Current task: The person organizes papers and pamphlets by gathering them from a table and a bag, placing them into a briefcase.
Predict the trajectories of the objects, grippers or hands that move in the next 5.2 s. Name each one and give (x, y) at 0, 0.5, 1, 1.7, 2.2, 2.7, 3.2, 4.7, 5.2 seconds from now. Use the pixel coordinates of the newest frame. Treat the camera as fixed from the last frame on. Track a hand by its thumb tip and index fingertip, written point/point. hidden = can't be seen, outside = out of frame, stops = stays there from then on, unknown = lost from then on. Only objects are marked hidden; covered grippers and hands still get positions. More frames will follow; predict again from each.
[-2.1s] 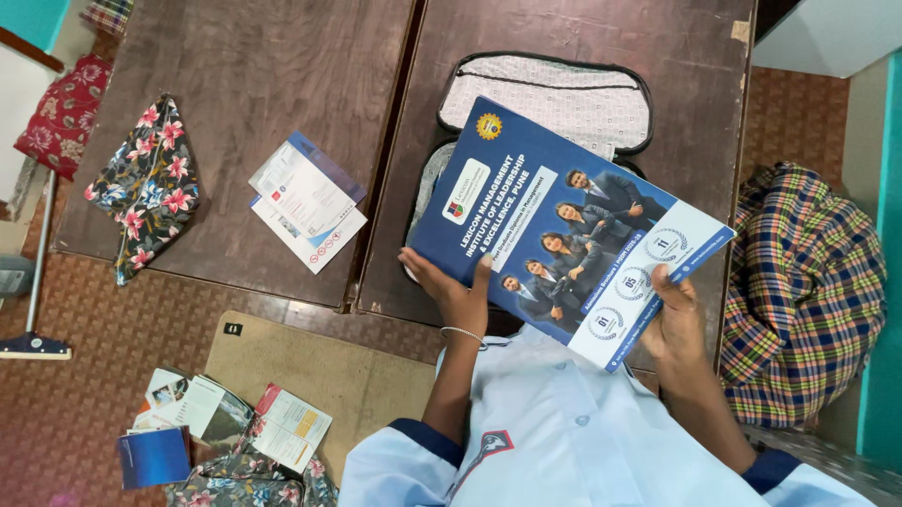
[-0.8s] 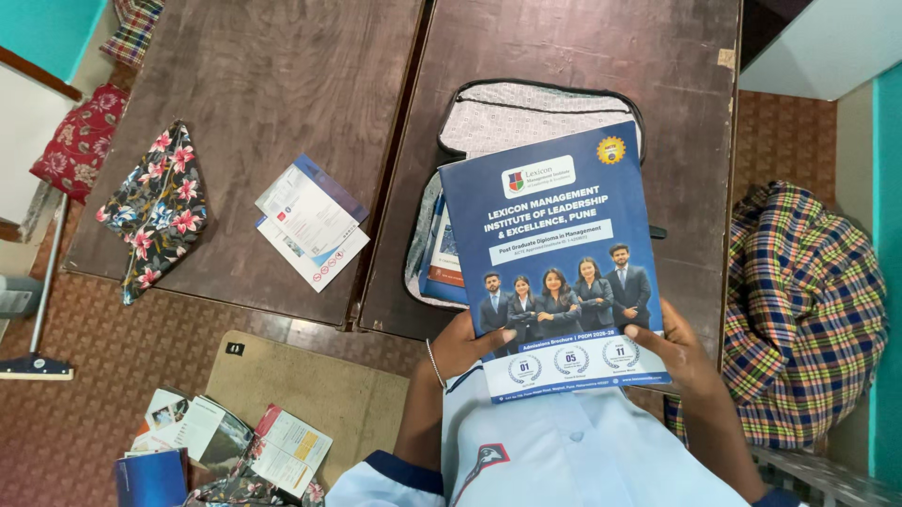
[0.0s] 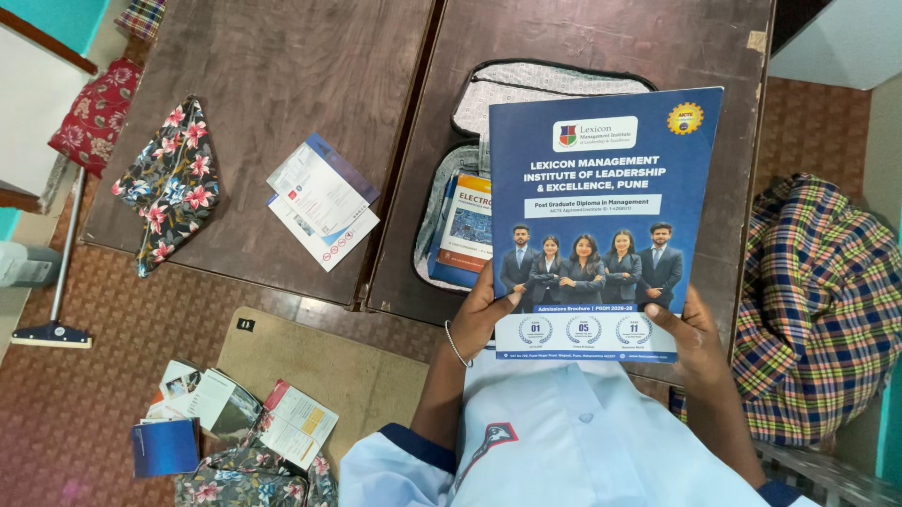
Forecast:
blue Lexicon admissions brochure: (596, 228) (591, 226) (578, 244) (574, 267) (572, 342) (581, 297) (580, 270) (586, 237) (603, 225)
left hand: (520, 296)/(516, 253) (521, 291)/(516, 254) (523, 296)/(507, 251) (514, 282)/(502, 252) (508, 334)/(507, 315) (520, 302)/(516, 273) (539, 268)/(532, 248) (520, 314)/(515, 305) (384, 369)/(387, 356)
right hand: (650, 307)/(648, 279) (652, 307)/(649, 283) (640, 306)/(637, 284) (606, 289)/(616, 270) (586, 349)/(593, 347) (600, 317)/(615, 294) (613, 283)/(616, 265) (592, 292)/(586, 283) (430, 347)/(429, 339)

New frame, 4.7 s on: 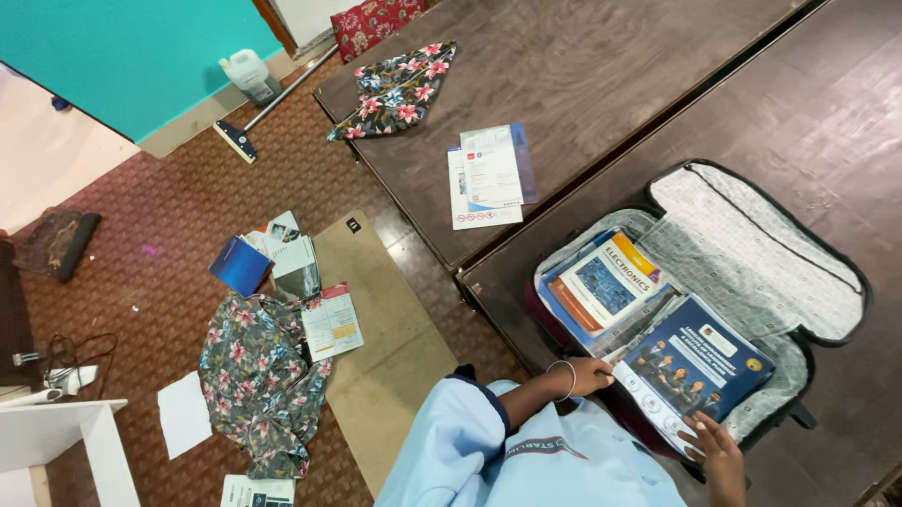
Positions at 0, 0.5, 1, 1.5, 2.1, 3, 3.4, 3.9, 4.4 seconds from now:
blue Lexicon admissions brochure: (691, 372) (707, 355) stops
white MBA pamphlet: (498, 166) (498, 166) (498, 166) (498, 166) (499, 166) (498, 150) (443, 184) (434, 187) (443, 172)
blue Lexicon brochure with white back: (472, 204) (472, 204) (472, 204) (472, 204) (472, 204) (472, 204) (472, 204) (495, 190) (544, 144)
left hand: (612, 380)/(608, 371) (469, 329)/(474, 323) (444, 291)/(450, 287) (469, 230)/(472, 232) (472, 200)/(465, 196) (476, 193)/(472, 188) (436, 184)/(433, 178) (426, 191)/(422, 179) (423, 171)/(422, 157)
right hand: (697, 415)/(693, 404) (521, 343)/(520, 337) (503, 295)/(502, 293) (513, 212)/(512, 214) (524, 190)/(537, 187) (512, 164)/(519, 160) (479, 181)/(475, 188) (510, 199)/(525, 199) (560, 169)/(569, 166)

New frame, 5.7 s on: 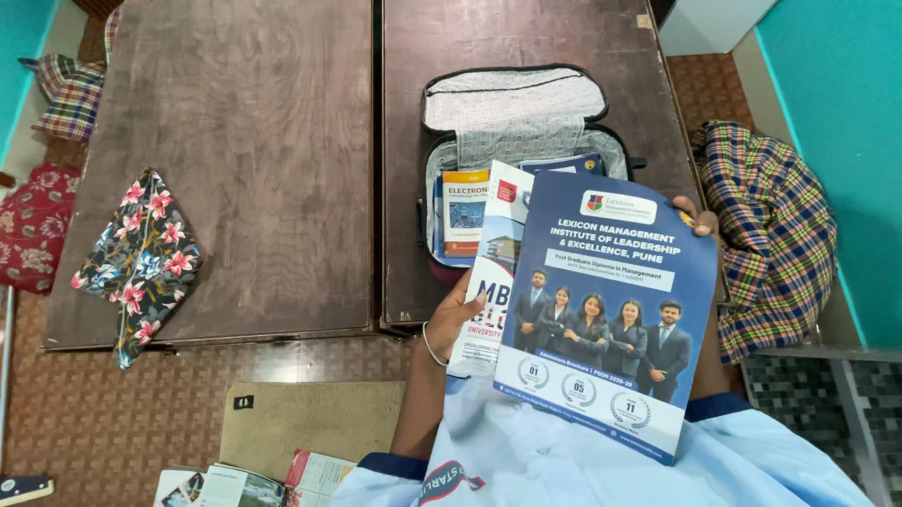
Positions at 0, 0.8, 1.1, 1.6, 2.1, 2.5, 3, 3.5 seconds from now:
blue Lexicon brochure with white back: (609, 310) (591, 186) (576, 200) (658, 170) (673, 214) (697, 193) (648, 122) (585, 120)
left hand: (485, 298)/(491, 264) (552, 279)/(552, 238) (541, 275)/(534, 240) (580, 254)/(562, 227) (590, 288)/(572, 285) (616, 306)/(590, 296) (587, 246)/(562, 231) (571, 236)/(537, 219)
right hand: (708, 246)/(700, 239) (679, 249)/(667, 223) (641, 275)/(616, 272) (658, 251)/(655, 232) (663, 274)/(655, 280) (687, 280)/(677, 266) (656, 225)/(663, 204) (614, 253)/(612, 227)

